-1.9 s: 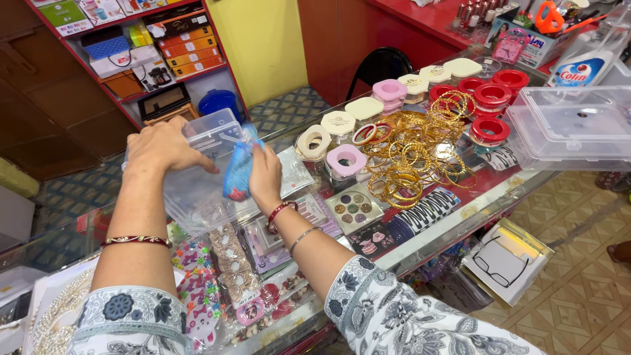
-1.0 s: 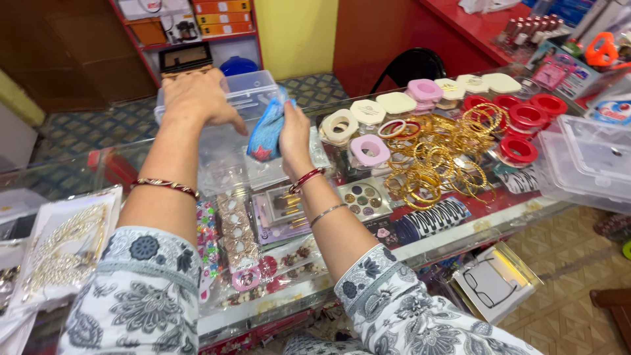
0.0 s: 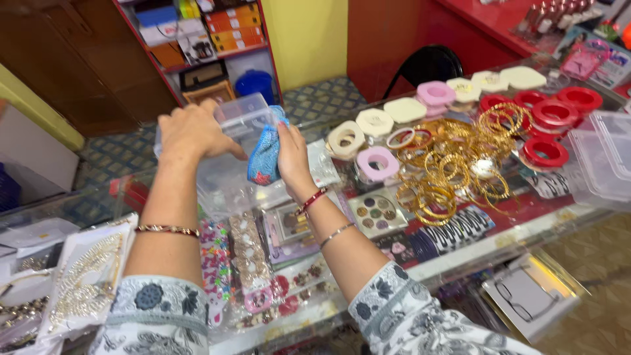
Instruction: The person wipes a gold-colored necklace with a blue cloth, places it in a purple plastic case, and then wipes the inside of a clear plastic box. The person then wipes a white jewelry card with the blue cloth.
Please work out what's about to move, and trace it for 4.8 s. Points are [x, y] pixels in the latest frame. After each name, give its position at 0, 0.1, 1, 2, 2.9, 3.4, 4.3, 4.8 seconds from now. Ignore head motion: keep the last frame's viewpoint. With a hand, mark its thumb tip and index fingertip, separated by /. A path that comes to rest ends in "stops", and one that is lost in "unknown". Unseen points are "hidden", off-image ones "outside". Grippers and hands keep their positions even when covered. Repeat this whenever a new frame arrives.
clear plastic hinged box: [227, 158] [228, 157] [248, 149] [237, 186] [227, 155] [238, 173] [265, 186] [273, 176]
blue cloth: [264, 153] [267, 154] [311, 136] [201, 123] [303, 150] [273, 167] [286, 96] [255, 213]
left hand: [244, 160]/[217, 115] [245, 161]/[215, 112] [208, 145]/[201, 126] [219, 165]/[187, 138] [195, 162]/[144, 169] [191, 192]/[200, 183] [192, 155]/[178, 137] [217, 151]/[220, 154]
right hand: [284, 127]/[273, 134] [285, 130]/[274, 133] [290, 115]/[282, 116] [218, 157]/[195, 133] [289, 153]/[299, 139] [287, 201]/[270, 178] [299, 131]/[288, 111] [264, 218]/[260, 209]

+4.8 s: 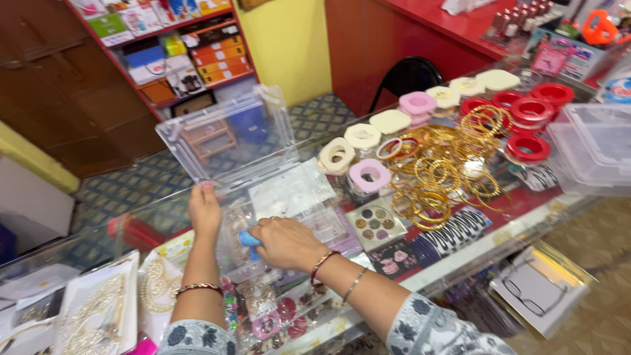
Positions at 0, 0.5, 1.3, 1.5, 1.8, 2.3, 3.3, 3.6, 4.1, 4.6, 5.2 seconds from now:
clear plastic hinged box: [264, 202] [271, 210] [257, 215] stops
blue cloth: [249, 241] [250, 239] [191, 222] [192, 233] [157, 260] [138, 292] [147, 236] [115, 234] [76, 274] [111, 264] [169, 242]
packaged white jewelry card with necklace: [99, 311] [99, 311] [99, 311] [99, 311] [99, 311] [98, 308] [95, 273] [127, 252] [137, 242] [71, 263] [83, 260]
left hand: [209, 183]/[212, 185] [212, 186]/[213, 186] [162, 207]/[177, 198] [183, 227]/[183, 212] [149, 261]/[141, 248] [130, 317]/[63, 315] [54, 299]/[74, 260] [62, 290]/[104, 238] [54, 306]/[102, 246] outside/[27, 259] [15, 300]/[58, 241]
right hand: [259, 245]/[255, 236] [257, 245]/[259, 241] [189, 211]/[188, 205] [181, 224]/[179, 200] [170, 273]/[143, 239] [142, 292]/[139, 267] [151, 237]/[151, 209] [120, 269]/[109, 232] [104, 300]/[68, 296] [138, 281]/[118, 286] [147, 240]/[154, 218]

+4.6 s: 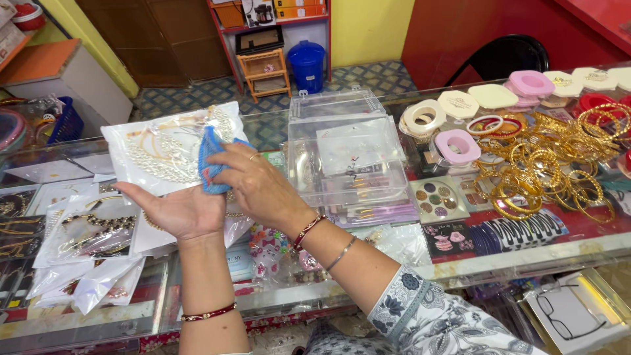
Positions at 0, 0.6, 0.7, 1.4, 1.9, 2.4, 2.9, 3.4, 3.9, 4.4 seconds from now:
blue cloth: [212, 161] [259, 157] [258, 161] [215, 112] [237, 148] [187, 149] [203, 172] [213, 128] [258, 121] [238, 138]
packaged white jewelry card with necklace: [175, 150] [190, 151] [192, 153] [215, 140] [231, 163] [238, 165] [212, 166] [246, 167] [253, 167] [217, 164]
left hand: [112, 185]/[140, 136] [131, 169]/[165, 127] [149, 155]/[177, 128] [164, 114]/[200, 105] [185, 132]/[214, 122] [178, 149]/[226, 116] [152, 148]/[200, 116] [195, 140]/[219, 114] [205, 135]/[240, 116] [165, 141]/[197, 123]
right hand: [231, 183]/[215, 182] [243, 148]/[249, 129] [234, 161]/[239, 135] [211, 111]/[215, 90] [250, 147]/[236, 125] [205, 185]/[180, 160] [238, 195]/[205, 189] [216, 162]/[200, 131] [254, 132]/[259, 103] [235, 162]/[235, 135]

